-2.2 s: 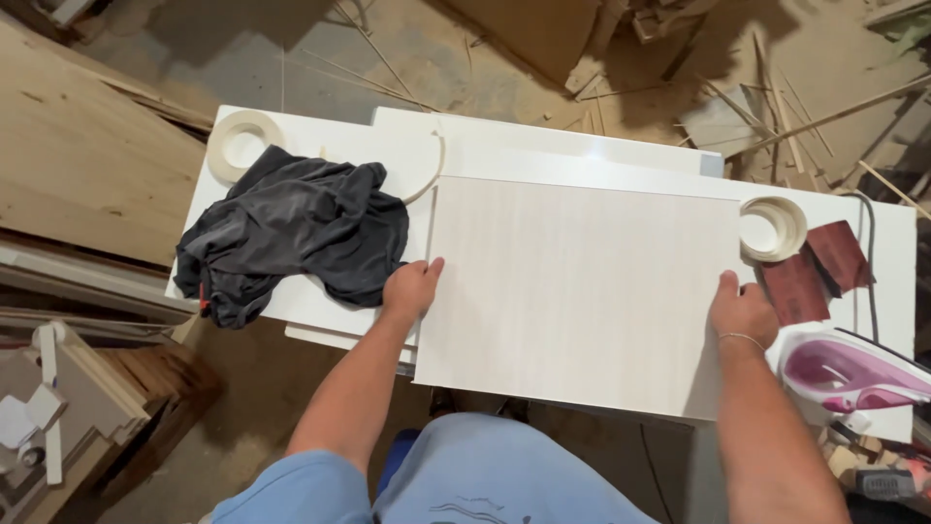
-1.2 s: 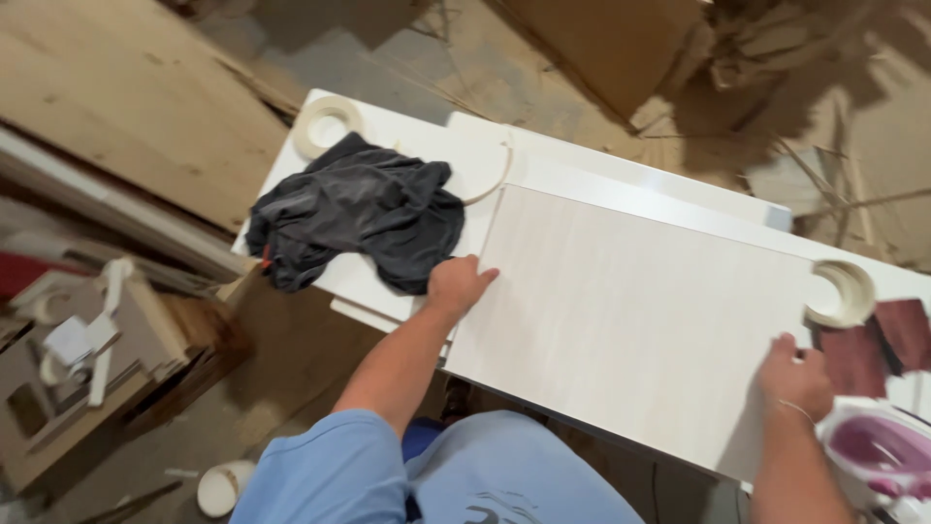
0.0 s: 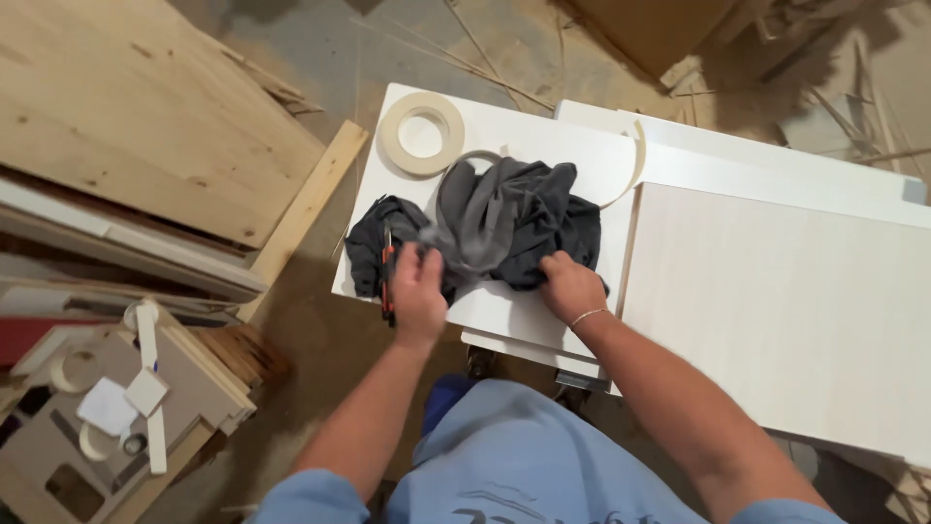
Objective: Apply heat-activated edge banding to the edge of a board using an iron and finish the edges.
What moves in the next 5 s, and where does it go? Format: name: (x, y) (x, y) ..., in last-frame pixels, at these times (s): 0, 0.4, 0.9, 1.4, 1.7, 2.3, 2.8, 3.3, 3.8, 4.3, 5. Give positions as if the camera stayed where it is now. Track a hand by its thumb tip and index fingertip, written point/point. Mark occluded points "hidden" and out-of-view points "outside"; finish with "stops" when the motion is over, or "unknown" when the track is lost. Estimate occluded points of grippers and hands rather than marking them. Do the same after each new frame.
gray rag: (509, 221) (533, 242) (733, 298) (578, 315) stops
large roll of edge banding: (422, 134) (422, 134) (422, 134) (422, 134) (422, 134) (411, 136) (428, 132) (722, 303) (829, 354) (846, 346) (831, 334)
thin loop of edge banding: (473, 163) (473, 163) (473, 201) (467, 152) (421, 113) (430, 125) (462, 133) hidden hidden hidden hidden
curved strip of edge banding: (626, 189) (626, 189) (626, 189) (626, 189) (626, 189) (550, 234) (666, 305) (856, 441) outside outside outside
left hand: (436, 256)/(437, 252) (579, 320)/(572, 301) (500, 233)/(498, 210) (488, 193)/(483, 202) (444, 155)/(440, 157) (443, 178)/(428, 165) (464, 167)/(443, 159) (735, 371)/(735, 354) (828, 415)/(833, 397) (873, 403)/(871, 385) (880, 388)/(879, 374)
right hand: (544, 288)/(546, 271) (545, 272)/(542, 230) (665, 315)/(660, 289) (598, 319)/(604, 285) (581, 272)/(587, 246) (580, 233)/(579, 240) (722, 321)/(715, 326) (899, 472)/(900, 469) outside outside outside

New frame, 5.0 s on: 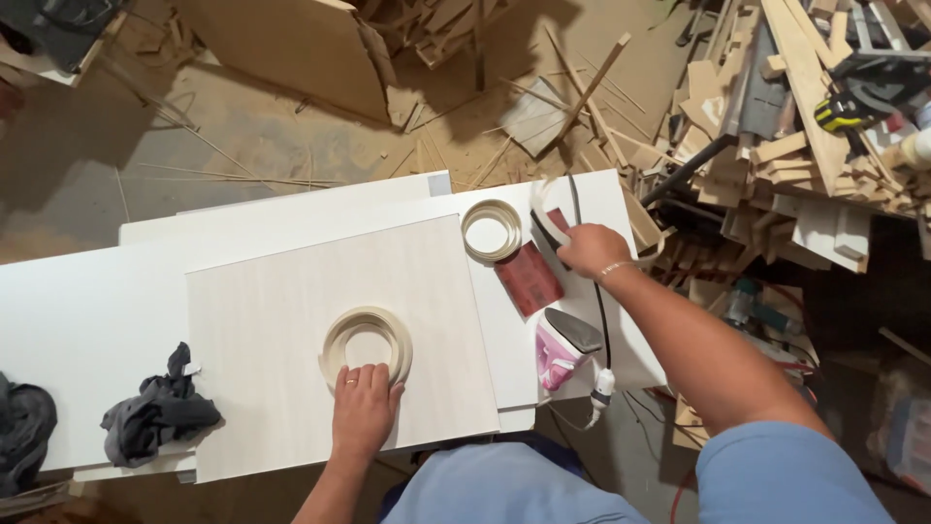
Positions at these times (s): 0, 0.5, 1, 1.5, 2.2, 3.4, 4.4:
large roll of edge banding: (367, 349) (367, 352) (375, 350) (523, 251) (579, 238) (563, 227) (563, 229)
curved strip of edge banding: (550, 226) (551, 223) (630, 175) (629, 262) (730, 271) (704, 251) (545, 263)
red sandpaper piece: (557, 226) (533, 275) (514, 290) stops
iron's black power cord: (598, 291) (598, 291) (598, 291) (595, 281) (684, 278) (635, 267) (635, 267)
left hand: (399, 388)/(385, 377) (403, 387)/(388, 377) (411, 384)/(396, 373) (528, 292)/(522, 276) (570, 284)/(574, 263) (560, 266)/(558, 256) (518, 233)/(519, 242)
right hand: (569, 255)/(573, 261) (554, 252)/(559, 264) (616, 210)/(611, 222) (593, 296)/(595, 284) (688, 295)/(683, 285) (674, 282)/(676, 286) (585, 280)/(586, 274)

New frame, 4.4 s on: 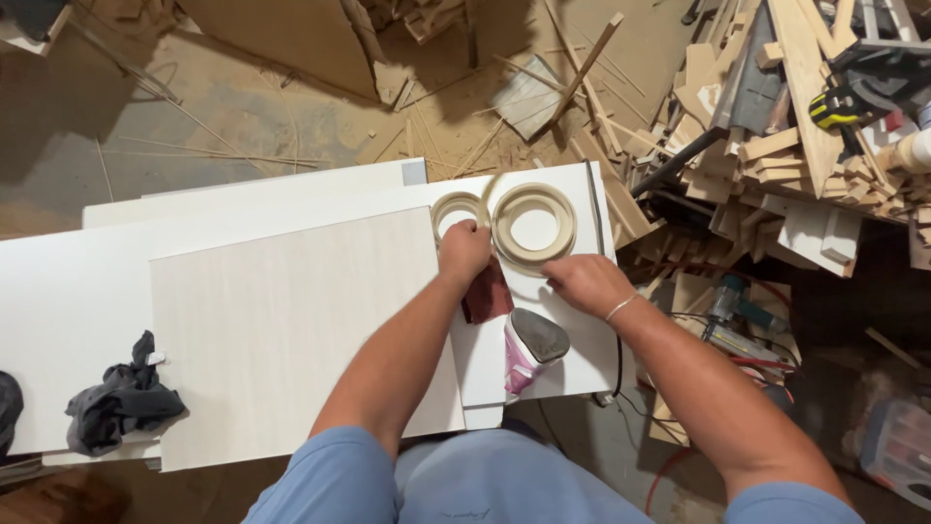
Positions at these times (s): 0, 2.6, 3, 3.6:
black rag with orange utility knife: (9, 410) (9, 410) outside (32, 364)
curved strip of edge banding: (509, 262) hidden hidden (247, 437)
left hand: (484, 229)/(486, 238) (26, 418)/outside outside outside

